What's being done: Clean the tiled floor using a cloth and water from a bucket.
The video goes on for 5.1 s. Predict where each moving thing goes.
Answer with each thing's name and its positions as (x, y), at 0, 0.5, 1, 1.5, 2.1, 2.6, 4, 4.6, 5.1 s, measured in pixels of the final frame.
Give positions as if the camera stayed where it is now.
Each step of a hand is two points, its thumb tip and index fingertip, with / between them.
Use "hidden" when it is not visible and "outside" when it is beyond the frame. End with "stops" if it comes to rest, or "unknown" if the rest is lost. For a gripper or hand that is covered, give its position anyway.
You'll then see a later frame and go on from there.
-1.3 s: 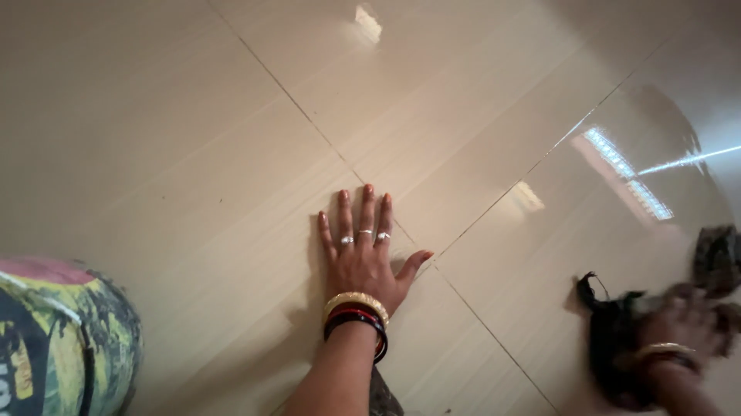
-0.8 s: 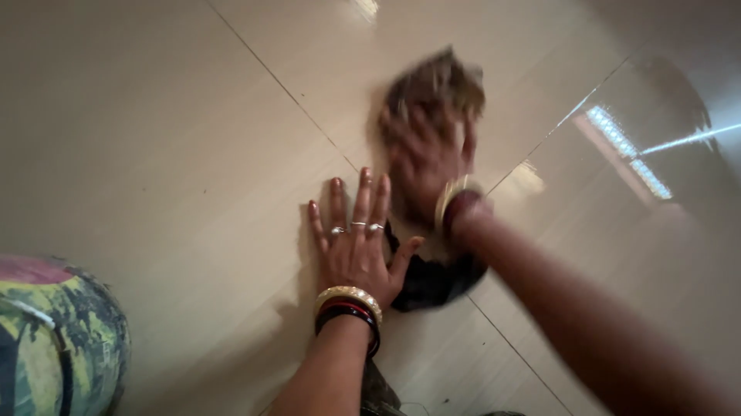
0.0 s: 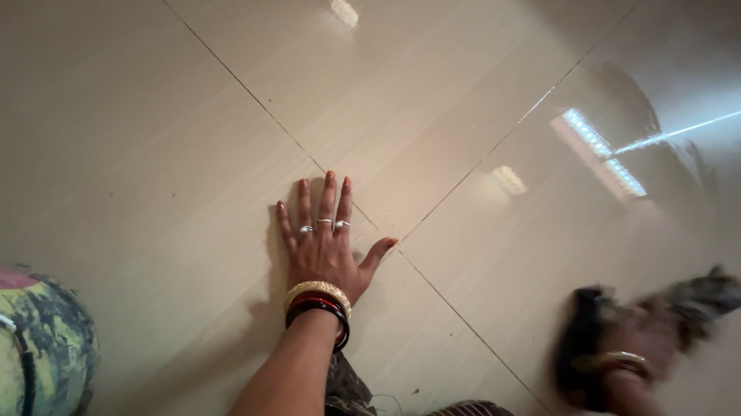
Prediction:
dark patterned cleaning cloth: (637, 333) (402, 204) (350, 175) (257, 152) (375, 206) (457, 229) (437, 233) (388, 178) (398, 95)
left hand: (394, 240)/(343, 176) (372, 223)/(348, 173) (386, 224)/(332, 167) (394, 241)/(348, 195) (407, 246)/(395, 206) (433, 266)/(402, 200) (400, 234)/(391, 183) (398, 230)/(368, 180) (405, 233)/(368, 184)
right hand: (633, 304)/(642, 305) (366, 213)/(372, 174) (332, 190)/(318, 167) (225, 189)/(205, 170) (403, 203)/(397, 197) (484, 240)/(479, 194) (422, 261)/(452, 219) (362, 204)/(360, 151) (395, 103)/(410, 62)

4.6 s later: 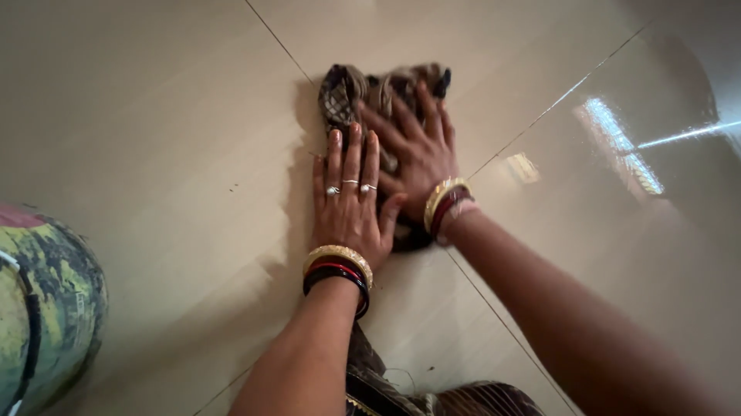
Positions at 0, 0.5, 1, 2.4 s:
dark patterned cleaning cloth: (394, 133) (411, 43) (401, 115) (535, 222)
left hand: (400, 189)/(370, 131) (408, 194)/(371, 136) (408, 184)/(384, 124) (418, 258)/(383, 192)
right hand: (363, 160)/(365, 100) (408, 51)/(428, 4) (389, 187)/(384, 132) (555, 246)/(558, 216)

